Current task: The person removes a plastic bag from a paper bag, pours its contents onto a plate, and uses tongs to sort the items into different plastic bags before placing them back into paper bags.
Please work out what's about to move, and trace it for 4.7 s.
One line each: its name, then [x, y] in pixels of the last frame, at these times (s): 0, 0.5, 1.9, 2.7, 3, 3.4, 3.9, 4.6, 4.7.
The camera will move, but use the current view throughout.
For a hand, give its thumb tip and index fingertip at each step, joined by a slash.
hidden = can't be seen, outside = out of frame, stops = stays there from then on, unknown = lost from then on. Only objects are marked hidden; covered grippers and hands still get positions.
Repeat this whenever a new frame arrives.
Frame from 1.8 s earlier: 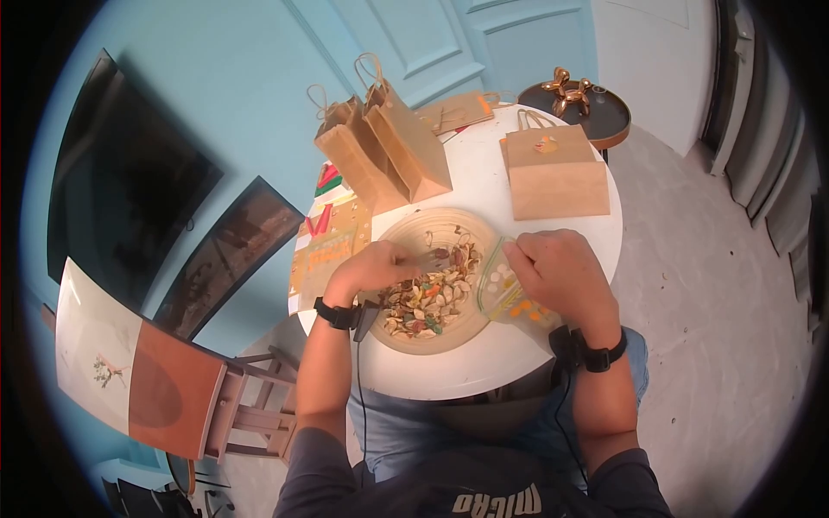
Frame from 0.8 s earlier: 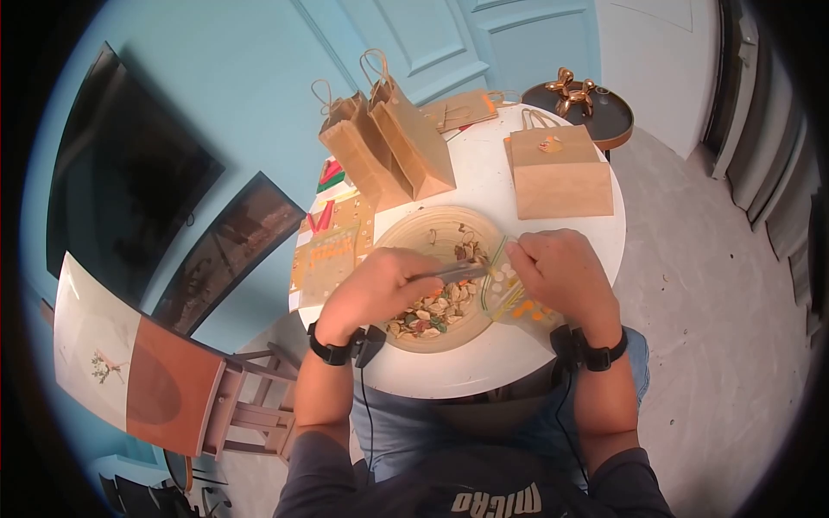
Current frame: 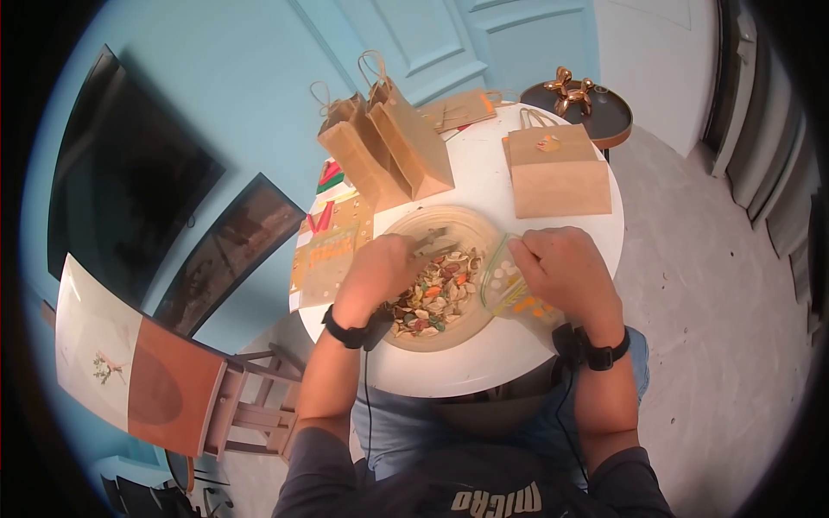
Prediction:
metal tongs: [429, 246] [421, 268] [387, 302] [401, 287] [392, 286] [386, 282] [412, 266] [387, 293] [386, 290]
left hand: [428, 260]/[411, 256] [428, 285]/[418, 274] [383, 322]/[377, 301] [394, 300]/[390, 289] [386, 299]/[383, 292] [378, 296]/[375, 290] [407, 285]/[399, 273] [384, 307]/[374, 307] [383, 306]/[375, 306]

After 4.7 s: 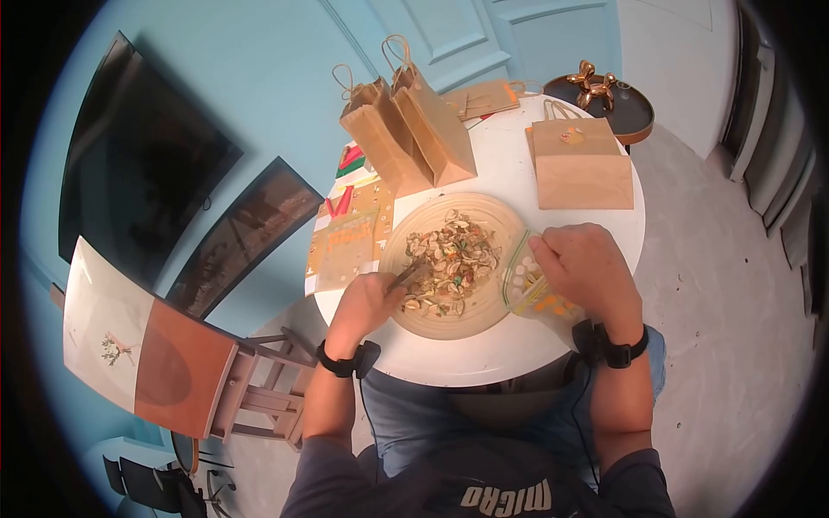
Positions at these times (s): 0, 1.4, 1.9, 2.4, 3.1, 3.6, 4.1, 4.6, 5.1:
metal tongs: [405, 276] [394, 291] [415, 277] [435, 227] [427, 264] [426, 269] [426, 266] [429, 252] [463, 255]
left hand: [402, 291]/[393, 292] [387, 306]/[382, 299] [407, 293]/[402, 290] [431, 241]/[422, 239] [425, 281]/[417, 271] [424, 276]/[414, 272] [420, 277]/[417, 271] [417, 269]/[412, 266] [457, 267]/[455, 253]

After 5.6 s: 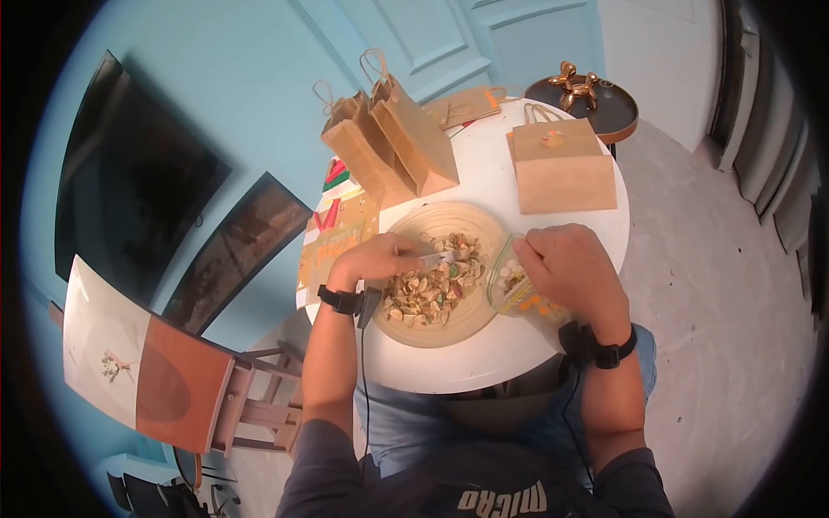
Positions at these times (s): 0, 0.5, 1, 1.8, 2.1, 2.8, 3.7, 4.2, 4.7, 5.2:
metal tongs: [427, 259] [432, 273] [422, 272] [447, 258] [446, 260] [422, 259] [414, 283] [418, 286] [483, 273] [389, 268]
left hand: [422, 265]/[414, 264] [427, 282]/[426, 272] [414, 280]/[408, 277] [445, 280]/[437, 263] [445, 275]/[433, 271] [414, 277]/[410, 277] [413, 300]/[402, 290] [412, 299]/[402, 297] [468, 292]/[460, 278] [381, 276]/[373, 289]

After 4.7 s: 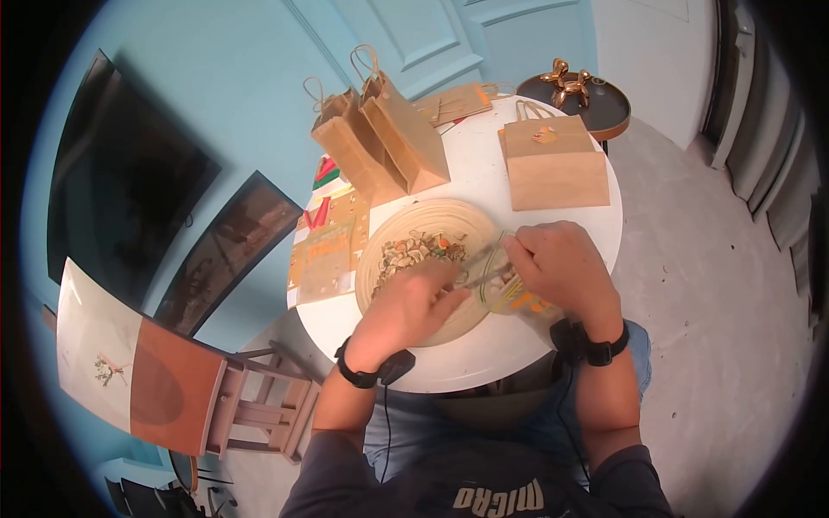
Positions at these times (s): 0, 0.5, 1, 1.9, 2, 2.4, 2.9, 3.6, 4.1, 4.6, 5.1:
metal tongs: [474, 271] [380, 266] [404, 276] [450, 263] [463, 264] [392, 242] [417, 274] [414, 273] [444, 276] [404, 240] [405, 263]
left hand: [459, 290]/[451, 276] [372, 275]/[364, 288] [395, 289]/[391, 284] [437, 280]/[435, 268] [446, 279]/[443, 265] [393, 252]/[386, 258] [416, 292]/[410, 277] [413, 287]/[407, 279] [432, 289]/[428, 275] [398, 259]/[386, 255] [409, 274]/[395, 271]

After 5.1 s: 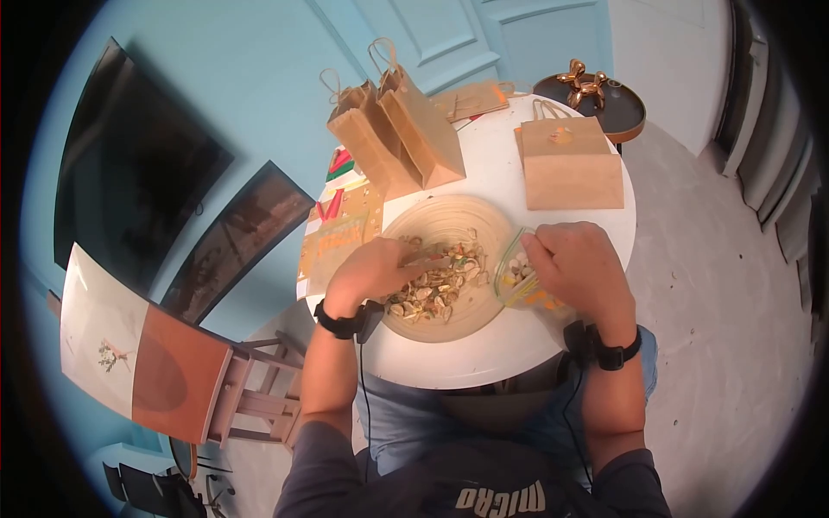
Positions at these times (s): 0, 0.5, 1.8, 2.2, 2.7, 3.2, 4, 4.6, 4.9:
metal tongs: [420, 258] [434, 246] [377, 295] [399, 314] [400, 291] [402, 284] [457, 261] [425, 289] [408, 283]
left hand: [423, 269]/[409, 265] [431, 258]/[417, 255] [372, 315]/[371, 303] [393, 325]/[391, 309] [397, 305]/[389, 289] [397, 294]/[389, 292] [445, 275]/[443, 261] [419, 310]/[416, 297] [399, 296]/[392, 288]

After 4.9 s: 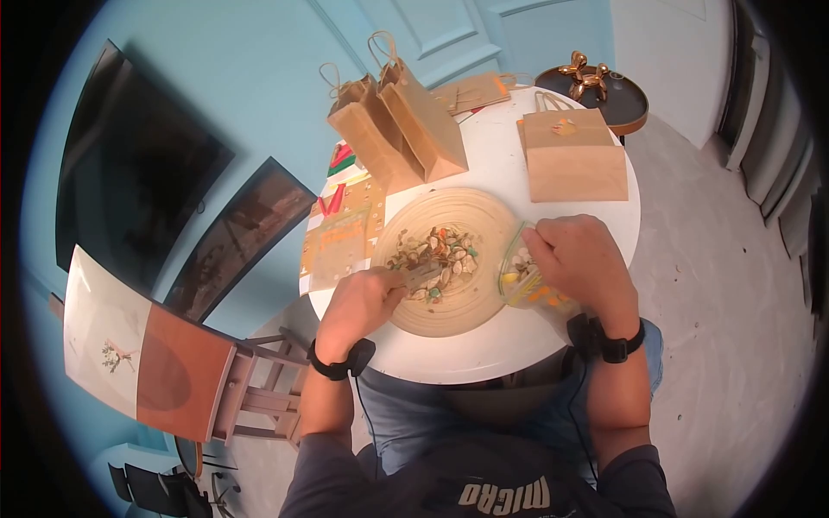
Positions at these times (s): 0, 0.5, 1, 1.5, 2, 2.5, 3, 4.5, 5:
metal tongs: [412, 277] [415, 253] [402, 266] stops
clear zip bag with green seal and orange print: [532, 277] [536, 246] [536, 253] [517, 249] [464, 279] [447, 315] [421, 336] [472, 322] [473, 320]
left hand: [403, 291]/[396, 282] [411, 272]/[395, 255] outside outside [464, 313]/[450, 292] [430, 312]/[420, 297] [409, 325]/[408, 321] [458, 291]/[455, 285] [459, 291]/[456, 285]
right hand: [530, 234]/[548, 253] [569, 226]/[584, 257] [564, 219]/[584, 244] [532, 224]/[556, 250] [483, 261]/[504, 282] [477, 332]/[494, 312] [457, 337]/[454, 282] [491, 284]/[498, 274] [490, 278]/[495, 271]

